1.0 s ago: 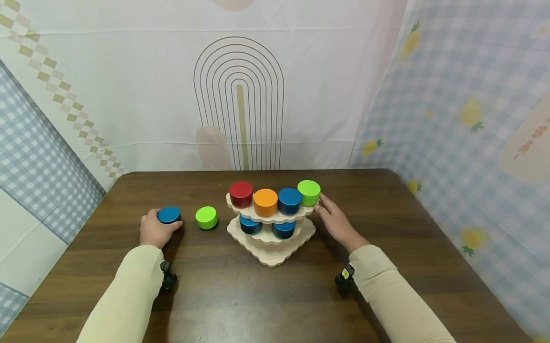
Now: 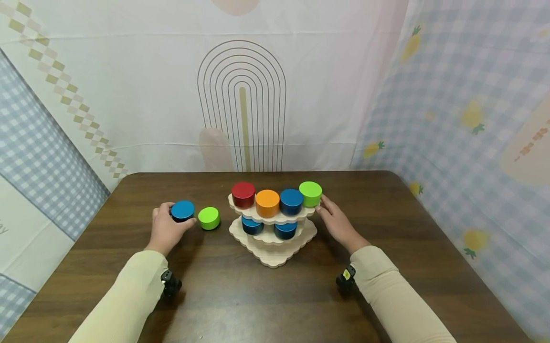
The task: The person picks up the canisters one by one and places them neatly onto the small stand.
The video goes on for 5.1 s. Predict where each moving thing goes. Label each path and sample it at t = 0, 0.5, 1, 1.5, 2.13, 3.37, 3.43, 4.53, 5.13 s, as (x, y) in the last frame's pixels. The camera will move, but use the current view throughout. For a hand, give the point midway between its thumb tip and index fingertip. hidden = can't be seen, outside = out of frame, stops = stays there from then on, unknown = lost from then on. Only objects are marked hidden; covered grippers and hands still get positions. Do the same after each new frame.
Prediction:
blue round canister: (183, 212) (194, 216) (212, 225) (226, 236) (235, 236) (244, 232) stops
left hand: (186, 212) (197, 217) (215, 225) (228, 236) (238, 237) (248, 232) (248, 232) (236, 227) (217, 217)

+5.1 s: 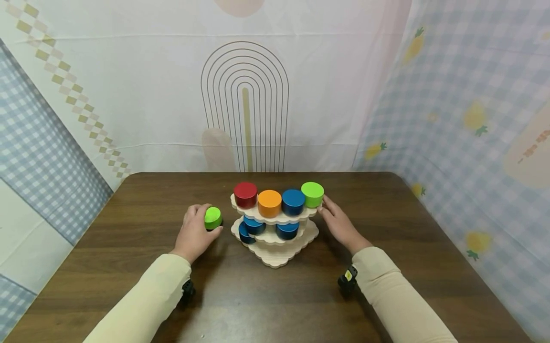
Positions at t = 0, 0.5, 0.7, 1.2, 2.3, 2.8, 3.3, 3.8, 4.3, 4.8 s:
lime green round canister: (212, 218) (212, 218) (212, 218) (211, 218) (210, 217) (205, 214) (205, 217) (212, 225) (221, 233) (231, 242)
left hand: (219, 217) (214, 214) (213, 213) (212, 216) (213, 218) (208, 215) (208, 218) (215, 227) (223, 235) (235, 244)

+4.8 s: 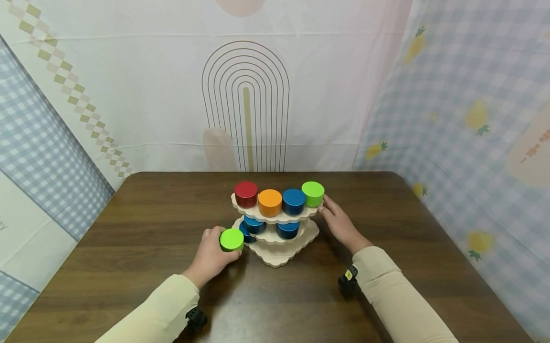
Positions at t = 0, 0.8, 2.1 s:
lime green round canister: (231, 241) (252, 253) (272, 252)
left hand: (235, 243) (257, 255) (269, 256)

